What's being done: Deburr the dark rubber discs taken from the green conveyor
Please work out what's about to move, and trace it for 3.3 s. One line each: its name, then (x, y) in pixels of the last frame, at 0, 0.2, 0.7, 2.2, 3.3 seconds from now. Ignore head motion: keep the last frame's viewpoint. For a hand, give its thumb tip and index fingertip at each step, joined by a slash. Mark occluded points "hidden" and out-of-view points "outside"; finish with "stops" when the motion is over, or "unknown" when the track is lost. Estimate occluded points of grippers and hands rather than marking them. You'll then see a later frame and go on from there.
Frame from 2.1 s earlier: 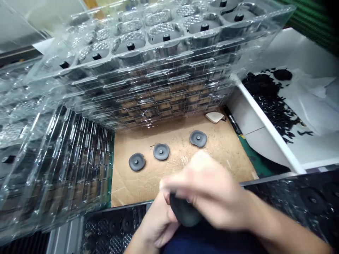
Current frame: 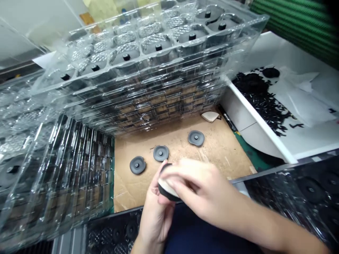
dark rubber disc: (169, 183) (171, 186) (170, 185) (163, 181) (172, 189)
white wedge-shaped sanding pad: (167, 186) (168, 202) (186, 182) (194, 201) (171, 180)
left hand: (171, 191)/(166, 163) (167, 191)/(166, 166) (163, 188)/(163, 165) (155, 182)/(162, 163) (171, 183)/(171, 165)
right hand: (169, 185)/(156, 186) (175, 193)/(162, 192) (188, 185)/(175, 185) (190, 192)/(186, 197) (187, 180)/(170, 187)

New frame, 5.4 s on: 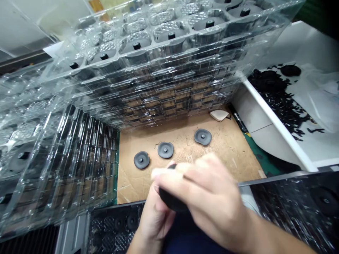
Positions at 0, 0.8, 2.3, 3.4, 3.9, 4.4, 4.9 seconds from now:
dark rubber disc: (173, 194) (175, 173) (168, 189) (161, 178) (166, 178) (180, 186) (178, 196)
white wedge-shaped sanding pad: hidden (200, 158) (189, 176) (195, 176) (164, 202) (188, 181) hidden
left hand: (170, 184)/(176, 163) (164, 178)/(172, 157) (151, 193)/(164, 172) (149, 185)/(157, 163) (168, 182)/(166, 162) (180, 192)/(175, 168) (165, 199)/(181, 170)
right hand: (181, 176)/(162, 172) (200, 161)/(191, 156) (194, 172)/(188, 171) (194, 172)/(189, 171) (170, 198)/(155, 203) (196, 181)/(182, 180) (195, 167)/(188, 169)

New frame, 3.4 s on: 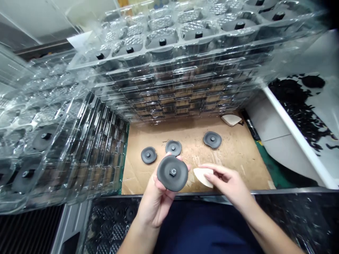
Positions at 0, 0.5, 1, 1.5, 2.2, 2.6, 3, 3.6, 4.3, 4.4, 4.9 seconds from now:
dark rubber disc: (173, 173) (176, 174) (191, 183) (191, 192) (198, 218) (188, 186) (185, 177) (191, 181) (190, 181) (186, 179) (201, 184)
white wedge-shaped sanding pad: (204, 176) (181, 195) (205, 178) hidden hidden (193, 165) (209, 167) (205, 205) (200, 163) (202, 163) (202, 163)
left hand: (163, 178)/(169, 158) (179, 177)/(176, 159) (192, 188)/(186, 165) (180, 193)/(193, 168) (200, 190)/(205, 184) (182, 187)/(190, 170) (175, 179)/(183, 160) (200, 185)/(194, 159) (171, 181)/(191, 166) (165, 177)/(190, 165) (206, 198)/(177, 162)
right hand: (203, 172)/(196, 170) (185, 192)/(170, 195) (212, 179)/(196, 177) (203, 168)/(196, 168) (206, 191)/(184, 203) (204, 164)/(188, 167) (208, 169)/(200, 164) (206, 192)/(193, 198) (208, 162)/(200, 159) (212, 163)/(202, 158) (219, 173)/(214, 168)

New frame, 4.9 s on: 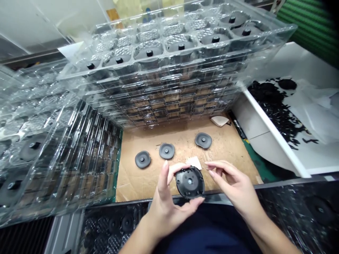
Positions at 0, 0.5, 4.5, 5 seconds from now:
dark rubber disc: (190, 182) (191, 189) hidden (180, 181)
left hand: (197, 196)/(165, 162) (198, 209)/(185, 165) unknown
right hand: (209, 172)/(204, 167) (200, 194)/(198, 182) (191, 173)/(186, 164) (193, 166)/(188, 160)

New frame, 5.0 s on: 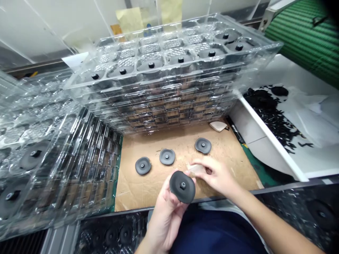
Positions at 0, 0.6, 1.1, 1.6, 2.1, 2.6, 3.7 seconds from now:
dark rubber disc: (182, 187) (182, 194) (195, 204) (199, 216) (191, 198) (188, 191) (189, 202)
white wedge-shaped sanding pad: (197, 169) (192, 216) (197, 180) (195, 183) (199, 173) hidden hidden
left hand: (173, 191)/(176, 169) (187, 202)/(180, 174) (190, 200)/(191, 176) (190, 221)/(198, 190) (176, 205)/(187, 179) (175, 197)/(181, 174) (187, 201)/(188, 176)
right hand: (195, 172)/(189, 166) (185, 203)/(173, 207) (212, 199)/(194, 195) (209, 192)/(189, 188) (199, 181)/(193, 170) (199, 175)/(191, 173) (199, 186)/(181, 192)

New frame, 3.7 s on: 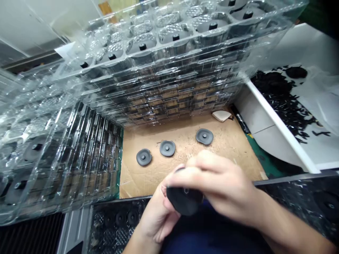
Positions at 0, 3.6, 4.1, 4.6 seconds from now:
dark rubber disc: (185, 194) (177, 187) hidden hidden
white wedge-shaped sanding pad: hidden (195, 167) (192, 165) (185, 161)
left hand: (182, 193)/(185, 168) (169, 196)/(174, 168) (174, 186)/(182, 170) unknown
right hand: (193, 179)/(174, 184) (199, 168)/(191, 167) (185, 184)/(171, 196) (191, 163)/(177, 165)

